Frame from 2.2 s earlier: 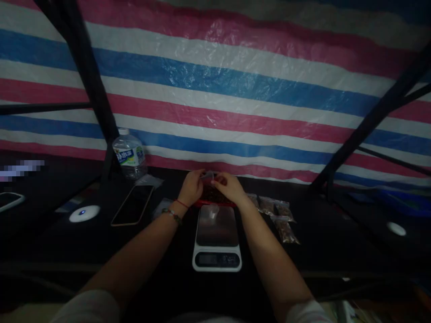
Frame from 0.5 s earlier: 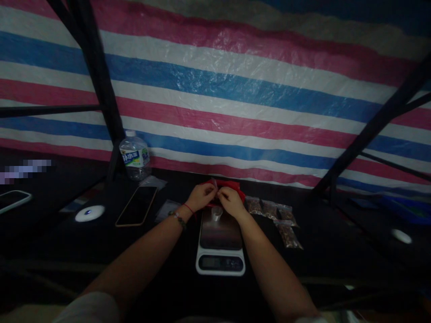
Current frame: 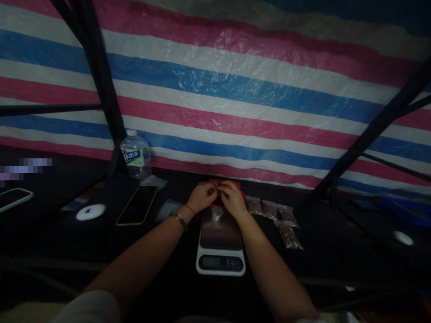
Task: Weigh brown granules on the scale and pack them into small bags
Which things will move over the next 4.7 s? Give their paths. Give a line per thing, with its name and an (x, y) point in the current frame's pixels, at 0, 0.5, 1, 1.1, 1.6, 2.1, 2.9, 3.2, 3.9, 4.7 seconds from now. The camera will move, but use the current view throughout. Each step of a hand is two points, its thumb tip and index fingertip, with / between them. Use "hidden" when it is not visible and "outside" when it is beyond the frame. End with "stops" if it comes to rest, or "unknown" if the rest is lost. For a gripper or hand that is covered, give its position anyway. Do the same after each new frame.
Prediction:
small clear zip bag: (218, 187) (217, 188) (202, 182) (200, 184) (204, 191) (204, 190) (210, 191) (210, 189) (210, 188) (208, 185)
left hand: (217, 192)/(216, 195) (213, 194)/(222, 182) (207, 189)/(209, 175) (205, 189)/(208, 177) (209, 198)/(210, 194) (210, 196)/(211, 186) (214, 199)/(215, 183) (215, 196)/(215, 184) (214, 193)/(213, 184) (215, 191)/(213, 182)
right hand: (223, 192)/(217, 190) (217, 193)/(217, 184) (219, 191)/(215, 189) (213, 197)/(209, 192) (214, 197)/(210, 197) (216, 202)/(212, 200) (220, 192)/(215, 191) (216, 187)/(210, 186) (210, 187)/(207, 183) (211, 180)/(203, 180)

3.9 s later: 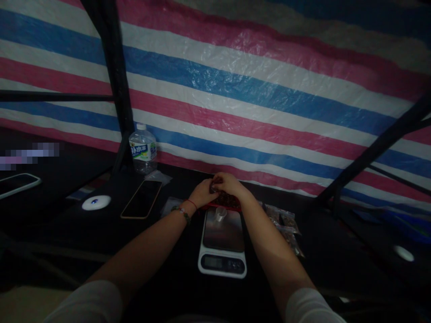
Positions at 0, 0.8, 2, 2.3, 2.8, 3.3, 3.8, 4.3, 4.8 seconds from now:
left hand: (218, 193)/(218, 184) (220, 191)/(218, 182) (216, 192)/(215, 178) (215, 192)/(214, 178) (215, 191)/(213, 178) (218, 194)/(213, 193) (220, 191)/(216, 187) stops
right hand: (215, 187)/(213, 183) (217, 180)/(209, 179) (226, 207)/(222, 195) (226, 208)/(220, 195) (218, 203)/(215, 192) (219, 200)/(215, 197) (223, 195)/(218, 193) (217, 186)/(212, 180) (216, 187)/(212, 179)

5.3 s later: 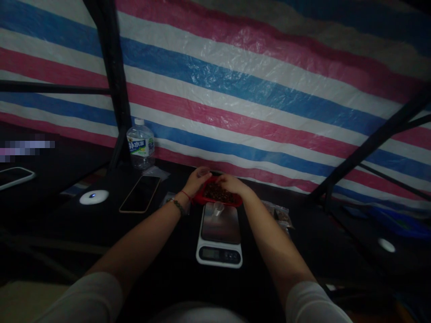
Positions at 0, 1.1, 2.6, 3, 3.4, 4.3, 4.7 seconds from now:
small clear zip bag: (203, 173) (207, 176) (203, 185) (201, 180) (205, 177) (206, 180) (206, 185)
left hand: (211, 173)/(209, 170) (215, 177)/(214, 172) (209, 174)/(209, 170) (201, 168)/(206, 167) (213, 178)/(212, 172) (215, 182)/(215, 175) (209, 178)/(213, 173)
right hand: (220, 185)/(215, 185) (219, 174)/(216, 173) (220, 181)/(214, 181) (213, 195)/(210, 195) (217, 176)/(213, 173) (209, 179)/(204, 177) (214, 170)/(210, 169)

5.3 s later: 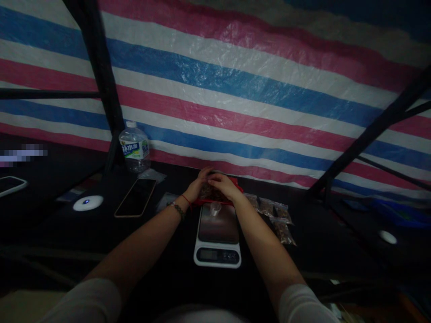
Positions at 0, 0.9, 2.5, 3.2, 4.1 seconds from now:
small clear zip bag: (206, 188) (220, 177) hidden hidden hidden
small clear measuring cup: (215, 209) (215, 209) (214, 208) (210, 189) (211, 189)
left hand: (209, 180)/(212, 171) (210, 182)/(209, 172) (207, 206)/(215, 194) (213, 194)/(210, 195) (215, 195)/(213, 191)
right hand: (209, 181)/(208, 179) (225, 183)/(226, 178) (212, 199)/(210, 191) (219, 186)/(215, 184) (216, 180)/(211, 177)

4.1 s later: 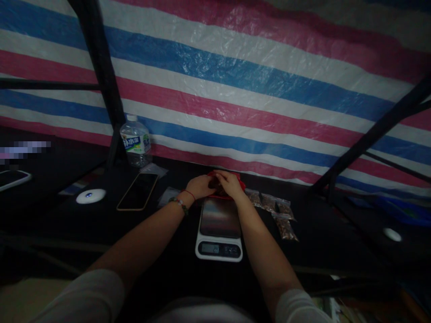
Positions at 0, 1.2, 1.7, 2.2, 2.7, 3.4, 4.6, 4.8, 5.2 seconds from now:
left hand: (216, 190)/(215, 187) (214, 187)/(212, 182) (214, 190)/(213, 186) (216, 190)/(214, 184) (215, 188)/(213, 181) (212, 182)/(208, 173) (215, 190)/(216, 183) stops
right hand: (218, 175)/(213, 172) (221, 192)/(218, 187) (223, 184)/(219, 181) (216, 180)/(210, 176) (221, 177)/(217, 174) (216, 192)/(212, 184) (219, 179)/(214, 178) stops

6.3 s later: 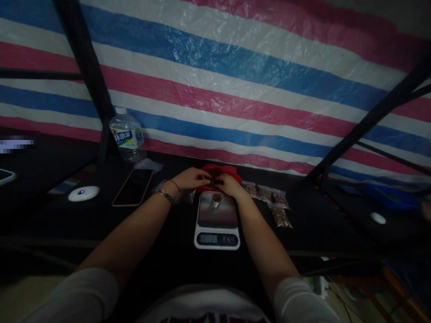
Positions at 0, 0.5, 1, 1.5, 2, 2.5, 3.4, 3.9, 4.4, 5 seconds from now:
small clear zip bag: hidden hidden hidden (197, 164) (211, 172) (214, 170) (209, 168) (211, 170) (211, 169) (212, 177)
left hand: (210, 183)/(213, 179) (206, 182)/(202, 181) (209, 186)/(208, 185) (196, 167)/(198, 153) (206, 172)/(210, 160) (205, 165)/(208, 168) (214, 173)/(214, 174) (214, 173)/(215, 175) (213, 174)/(213, 177) (215, 184)/(218, 167)
right hand: (216, 185)/(212, 182) (221, 178)/(215, 176) (221, 184)/(217, 183) (212, 179)/(210, 167) (215, 174)/(214, 173) (220, 170)/(219, 170) (212, 177)/(211, 171) (216, 175)/(211, 173) (219, 174)/(212, 173) (211, 178)/(208, 173)

